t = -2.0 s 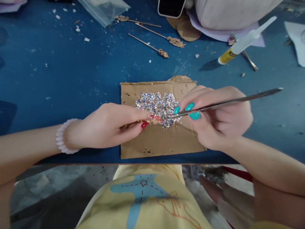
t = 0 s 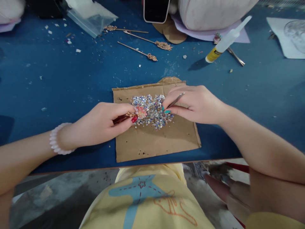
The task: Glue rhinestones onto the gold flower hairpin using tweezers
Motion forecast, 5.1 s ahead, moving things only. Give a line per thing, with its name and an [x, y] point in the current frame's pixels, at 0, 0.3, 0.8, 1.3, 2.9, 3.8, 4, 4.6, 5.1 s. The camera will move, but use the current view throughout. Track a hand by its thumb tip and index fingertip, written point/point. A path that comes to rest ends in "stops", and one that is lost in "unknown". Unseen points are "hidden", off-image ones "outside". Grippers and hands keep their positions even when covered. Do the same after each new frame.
gold hairpin with pink flower: [138, 113] [138, 113] [138, 113] [138, 113] [139, 114] [134, 105] [131, 99] [127, 91] [124, 88]
metal tweezers: [173, 103] [174, 103] [174, 102] [173, 102] [173, 103] [183, 81] [183, 76] [175, 82] [175, 100]
left hand: [131, 118]/[132, 123] [131, 118]/[131, 123] [132, 119]/[134, 120] [132, 118]/[133, 121] [131, 119]/[135, 121] [129, 111]/[132, 113] [127, 106]/[133, 106] [127, 98]/[130, 102] [126, 93]/[126, 100]
right hand: [166, 107]/[164, 113] [166, 106]/[163, 112] [166, 107]/[164, 112] [165, 106]/[163, 112] [165, 107]/[163, 111] [168, 91]/[168, 92] [168, 85]/[169, 84] [164, 89]/[166, 89] [166, 105]/[163, 104]

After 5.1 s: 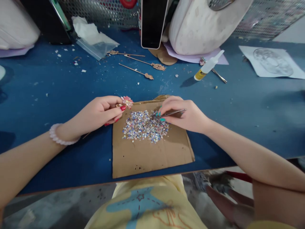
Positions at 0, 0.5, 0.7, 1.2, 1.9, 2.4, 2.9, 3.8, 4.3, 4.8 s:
gold hairpin with pink flower: [124, 103] [125, 107] [127, 109] [127, 108] [128, 108] [128, 109] [128, 109] [129, 109] [129, 110] [136, 125]
metal tweezers: [171, 113] [176, 114] [174, 112] [173, 113] [175, 112] [175, 114] [174, 114] [174, 113] [174, 114] [182, 120]
left hand: [126, 107]/[126, 113] [126, 110]/[125, 117] [126, 115]/[128, 118] [126, 115]/[124, 121] [127, 114]/[131, 116] [127, 114]/[129, 118] [127, 115]/[130, 118] [127, 117]/[128, 121] [128, 116]/[128, 121] [132, 133]/[132, 139]
right hand: [162, 118]/[160, 117] [164, 116]/[165, 116] [165, 112]/[166, 114] [164, 113]/[165, 116] [166, 113]/[165, 115] [166, 114]/[164, 118] [166, 114]/[165, 118] [165, 114]/[164, 117] [165, 114]/[164, 117] [168, 119]/[169, 122]

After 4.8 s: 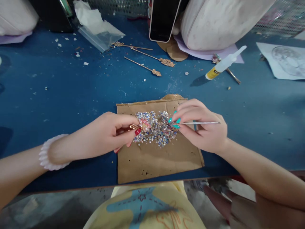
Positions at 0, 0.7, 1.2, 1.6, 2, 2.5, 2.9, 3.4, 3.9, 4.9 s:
gold hairpin with pink flower: [141, 125] [146, 135] [146, 136] [146, 136] [146, 136] [146, 136] [146, 136] [145, 136] [142, 125] [132, 117]
metal tweezers: [193, 123] [200, 148] [198, 148] [196, 150] [194, 151] [195, 153] [193, 153] [189, 153] [195, 145] [191, 140]
left hand: [136, 134]/[136, 140] [141, 144]/[142, 151] [141, 143]/[135, 154] [141, 145]/[136, 155] [140, 146]/[136, 157] [140, 144]/[136, 155] [140, 145]/[137, 156] [141, 145]/[137, 155] [144, 135]/[150, 133] [139, 111]/[141, 117]
right hand: [177, 122]/[178, 125] [177, 140]/[180, 146] [175, 140]/[179, 146] [173, 142]/[176, 148] [174, 144]/[175, 151] [174, 144]/[175, 153] [172, 145]/[174, 152] [171, 144]/[171, 151] [175, 139]/[177, 144] [172, 136]/[173, 141]

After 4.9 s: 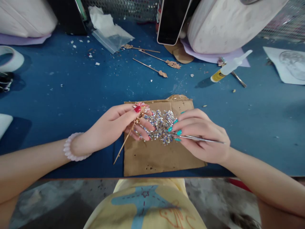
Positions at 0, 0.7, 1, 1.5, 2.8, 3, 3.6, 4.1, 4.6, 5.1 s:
gold hairpin with pink flower: [139, 115] [135, 107] [131, 104] [126, 101] [123, 99] [124, 97] [99, 81] [122, 92] [132, 111] [112, 88]
metal tweezers: [195, 138] [193, 138] [198, 135] [201, 129] [193, 135] [186, 143] [182, 169] [162, 162] [167, 156] [169, 157]
cardboard sheet with rhinestones: [162, 136] [162, 136] [162, 136] [162, 136] [162, 136] [162, 136] [162, 136] [161, 136] [165, 126] [167, 127]
left hand: [146, 110]/[147, 116] [143, 110]/[140, 117] [140, 105]/[139, 117] [142, 104]/[132, 116] [139, 99]/[130, 108] [140, 100]/[129, 111] [116, 80]/[118, 89] [145, 94]/[138, 111] [146, 116]/[148, 129] [139, 92]/[137, 104]
right hand: [176, 134]/[178, 139] [174, 135]/[176, 138] [177, 132]/[179, 135] [178, 126]/[179, 129] [172, 128]/[174, 131] [167, 133]/[168, 136] [168, 153]/[158, 154] [158, 160]/[160, 160] [159, 149]/[160, 150] [158, 152]/[162, 149]

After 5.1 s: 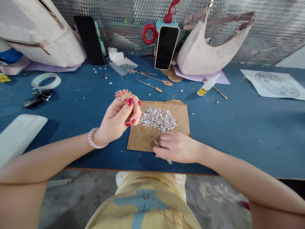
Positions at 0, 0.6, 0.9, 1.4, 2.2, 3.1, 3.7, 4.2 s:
gold hairpin with pink flower: [124, 97] [128, 97] [131, 99] [131, 97] [137, 101] [145, 111] [147, 121] [150, 123]
metal tweezers: [161, 150] [160, 149] [159, 148] [160, 148] [185, 113] [175, 108] stops
glue bottle with yellow label: [207, 87] [207, 87] [207, 87] [207, 87] [207, 87] [200, 89] [171, 119] [176, 118]
left hand: [139, 99]/[138, 108] [139, 102]/[141, 110] [140, 107]/[143, 114] [139, 107]/[142, 115] [139, 107]/[142, 119] [147, 118]/[152, 126] [149, 127]/[155, 127] [152, 130]/[158, 127]
right hand: [155, 152]/[159, 150] [156, 151]/[160, 151] [158, 149]/[161, 151] [158, 150]/[161, 150] [186, 110]/[178, 110] [197, 94]/[200, 84] [173, 126]/[174, 115] [178, 121]/[181, 115]

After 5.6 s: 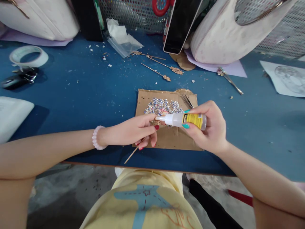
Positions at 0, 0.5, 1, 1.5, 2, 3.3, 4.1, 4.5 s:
gold hairpin with pink flower: [156, 122] [156, 122] [157, 122] [158, 123] [158, 124] [159, 125] [160, 131] [163, 136]
glue bottle with yellow label: [184, 120] [184, 122] [186, 121] [183, 123] [187, 122] [186, 122] [193, 126] [190, 125]
left hand: [159, 127]/[163, 129] [159, 128]/[164, 129] [159, 128]/[164, 129] [158, 130]/[163, 131] [160, 130]/[165, 132] [159, 130]/[166, 133] [153, 135]/[147, 140] [155, 133]/[148, 138]
right hand: [182, 121]/[189, 119] [180, 123]/[190, 120] [182, 123]/[189, 118] [172, 136]/[180, 117] [177, 125]/[182, 118] [179, 125]/[181, 117] [188, 130]/[186, 120] [184, 123]/[184, 122]

